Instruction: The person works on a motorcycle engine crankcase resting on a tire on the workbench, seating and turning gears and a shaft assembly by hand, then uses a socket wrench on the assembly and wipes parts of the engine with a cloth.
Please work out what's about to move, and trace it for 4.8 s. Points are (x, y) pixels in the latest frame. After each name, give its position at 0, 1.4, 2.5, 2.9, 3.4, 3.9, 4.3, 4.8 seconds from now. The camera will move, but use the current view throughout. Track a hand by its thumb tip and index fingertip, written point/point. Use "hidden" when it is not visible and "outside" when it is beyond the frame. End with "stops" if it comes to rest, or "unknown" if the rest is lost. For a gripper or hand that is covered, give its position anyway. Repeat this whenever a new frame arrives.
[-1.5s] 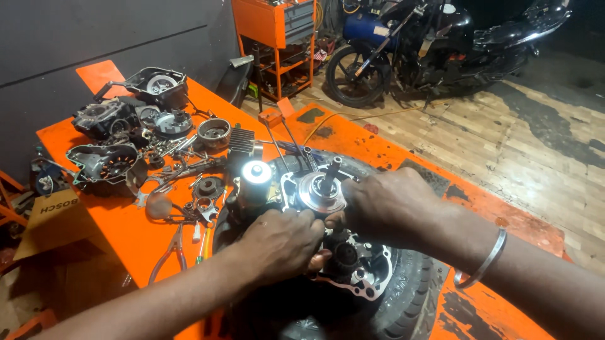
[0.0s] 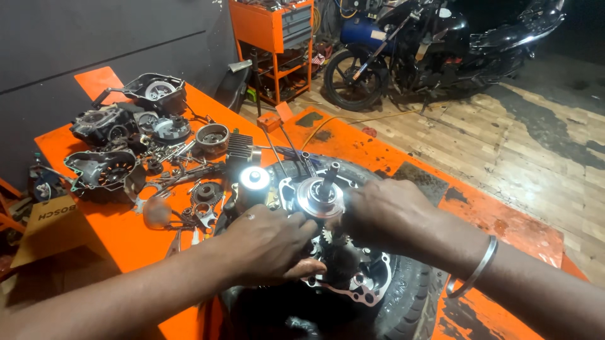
left hand: (322, 269)/(301, 232) (328, 259)/(295, 246) (321, 270)/(290, 236) (331, 267)/(300, 242) (322, 262)/(304, 234) (321, 276)/(305, 243) (328, 258)/(298, 246) (317, 271)/(308, 241)
right hand: (345, 217)/(362, 219) (333, 222)/(366, 222) (341, 221)/(360, 218) (332, 218)/(353, 207) (335, 220)/(370, 221) (332, 222)/(367, 224) (333, 221)/(373, 225) (337, 221)/(372, 225)

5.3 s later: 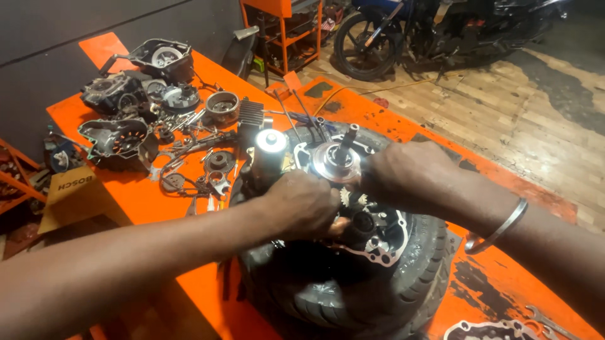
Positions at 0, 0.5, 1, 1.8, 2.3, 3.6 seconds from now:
left hand: (346, 223)/(312, 207) (331, 237)/(322, 210) (336, 235)/(339, 187) (335, 243)/(328, 212) (346, 242)/(312, 212) (337, 232)/(309, 207)
right hand: (355, 181)/(395, 190) (359, 187)/(380, 186) (365, 182)/(360, 186) (355, 187)/(401, 193) (362, 191)/(367, 187) (363, 183)/(370, 193)

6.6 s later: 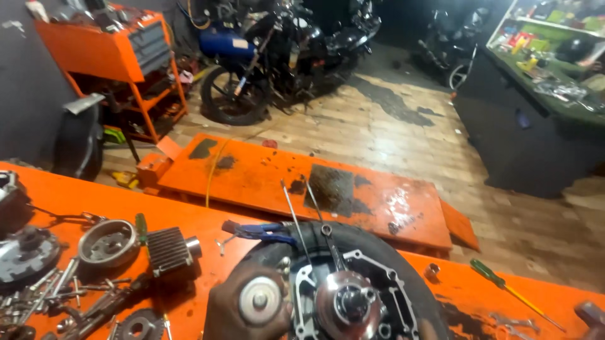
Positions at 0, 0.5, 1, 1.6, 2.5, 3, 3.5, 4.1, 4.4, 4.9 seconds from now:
open engine crankcase with starter motor: hidden (358, 337) outside stops

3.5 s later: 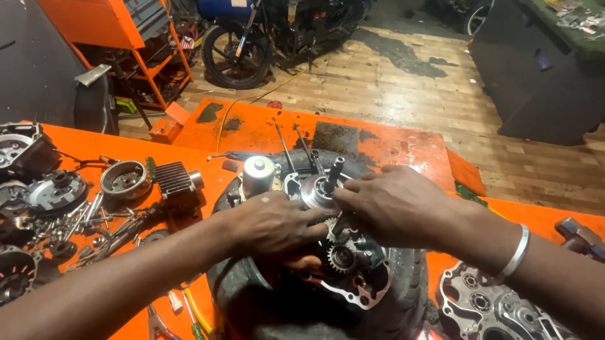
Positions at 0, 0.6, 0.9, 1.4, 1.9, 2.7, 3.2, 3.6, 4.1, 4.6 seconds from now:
left hand: (316, 267)/(320, 225) (327, 246)/(308, 233) (330, 235)/(296, 250) (322, 258)/(320, 224) (329, 236)/(294, 252) (325, 250)/(295, 245) (327, 255)/(306, 226) (321, 250)/(299, 237) (315, 248)/(291, 239) (321, 234)/(293, 241)
right hand: (342, 220)/(350, 205) (350, 224)/(343, 203) (343, 220)/(373, 211) (339, 219)/(371, 213) (338, 216)/(357, 209) (347, 221)/(350, 208) (337, 220)/(351, 209) (342, 221)/(344, 207) (343, 223)/(339, 208) (339, 216)/(342, 203)

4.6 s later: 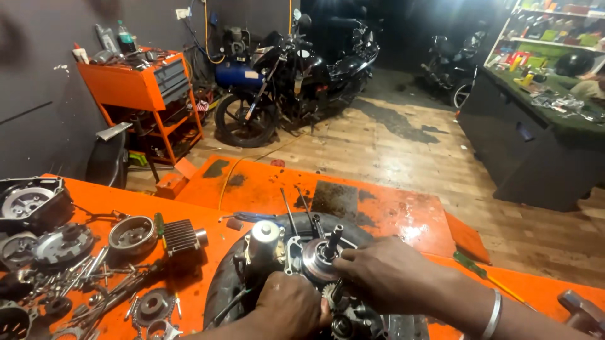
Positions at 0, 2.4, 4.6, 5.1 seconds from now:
left hand: (327, 306)/(299, 313) (284, 290)/(293, 289) (152, 262)/(148, 259) (152, 267)/(179, 265)
right hand: (346, 289)/(349, 274) (387, 285)/(392, 273) unknown

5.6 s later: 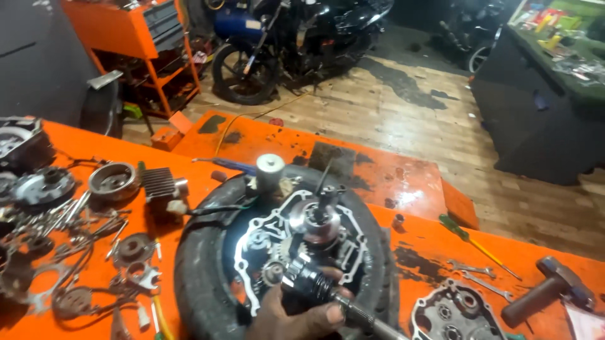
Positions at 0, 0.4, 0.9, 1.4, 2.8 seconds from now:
long steel shaft with gear assembly: (338, 300) (388, 279) (342, 270) (324, 292) (310, 297)
left hand: (337, 309)/(336, 276) (358, 325)/(354, 286) (302, 289)/(327, 290) (300, 308)/(312, 293) (308, 325)/(310, 301)
right hand: outside/(462, 324) (465, 245)/(440, 239) (380, 213)/(367, 210) (344, 249)/(338, 246) (319, 278)/(315, 264)

